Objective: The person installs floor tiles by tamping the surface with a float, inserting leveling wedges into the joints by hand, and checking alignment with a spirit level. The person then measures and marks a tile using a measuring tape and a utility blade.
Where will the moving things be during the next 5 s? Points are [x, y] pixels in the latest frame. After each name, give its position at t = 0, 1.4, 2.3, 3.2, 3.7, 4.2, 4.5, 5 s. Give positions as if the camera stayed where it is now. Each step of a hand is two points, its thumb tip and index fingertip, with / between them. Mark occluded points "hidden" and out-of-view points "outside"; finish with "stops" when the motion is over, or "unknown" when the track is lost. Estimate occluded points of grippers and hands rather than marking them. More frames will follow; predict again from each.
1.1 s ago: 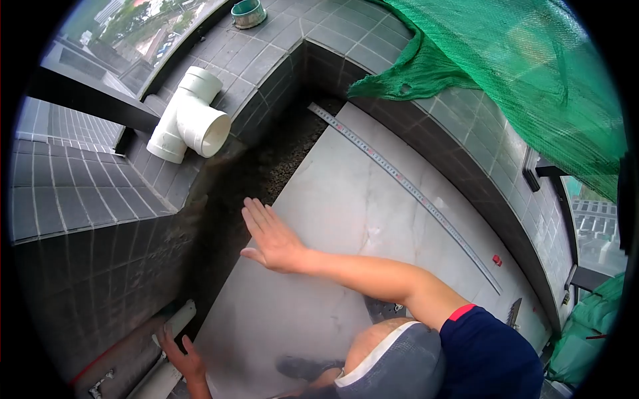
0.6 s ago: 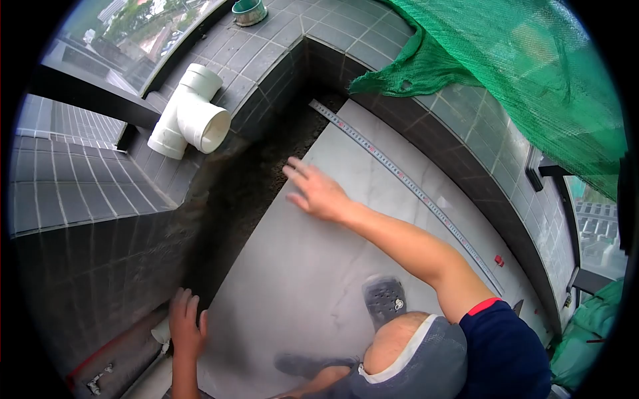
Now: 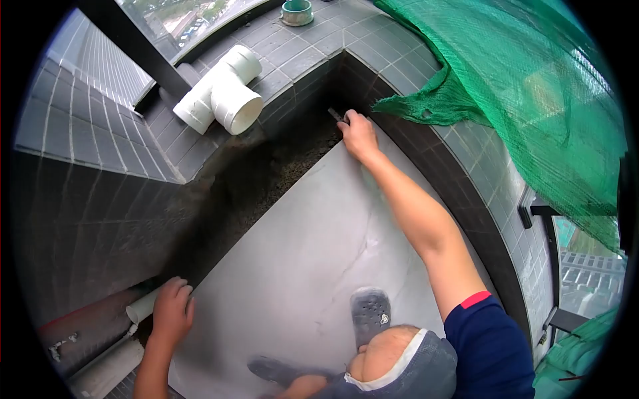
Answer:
long steel ruler: [336, 116] [407, 217] [326, 169] [312, 176] [316, 176] [320, 176] [315, 179] [384, 201]
left hand: [192, 299]/[189, 288] [297, 233]/[278, 211] stops
right hand: [337, 126]/[346, 124] [327, 173]/[334, 184] [323, 168]/[342, 178] [312, 174]/[331, 186] [316, 176]/[331, 186] [317, 173]/[332, 186] [312, 178]/[327, 190] [328, 167]/[338, 181]

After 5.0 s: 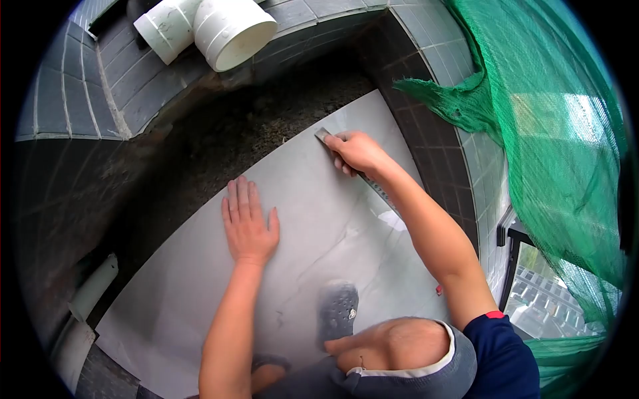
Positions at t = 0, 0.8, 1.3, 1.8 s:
long steel ruler: [379, 193] [402, 269] [407, 273] [400, 271]
left hand: [272, 212]/[250, 182] [365, 197]/[361, 159] [329, 157]/[316, 115] [261, 242]/[258, 197]
right hand: [325, 139]/[333, 159] [380, 173]/[376, 192] [384, 176]/[378, 196] [372, 219]/[368, 232]

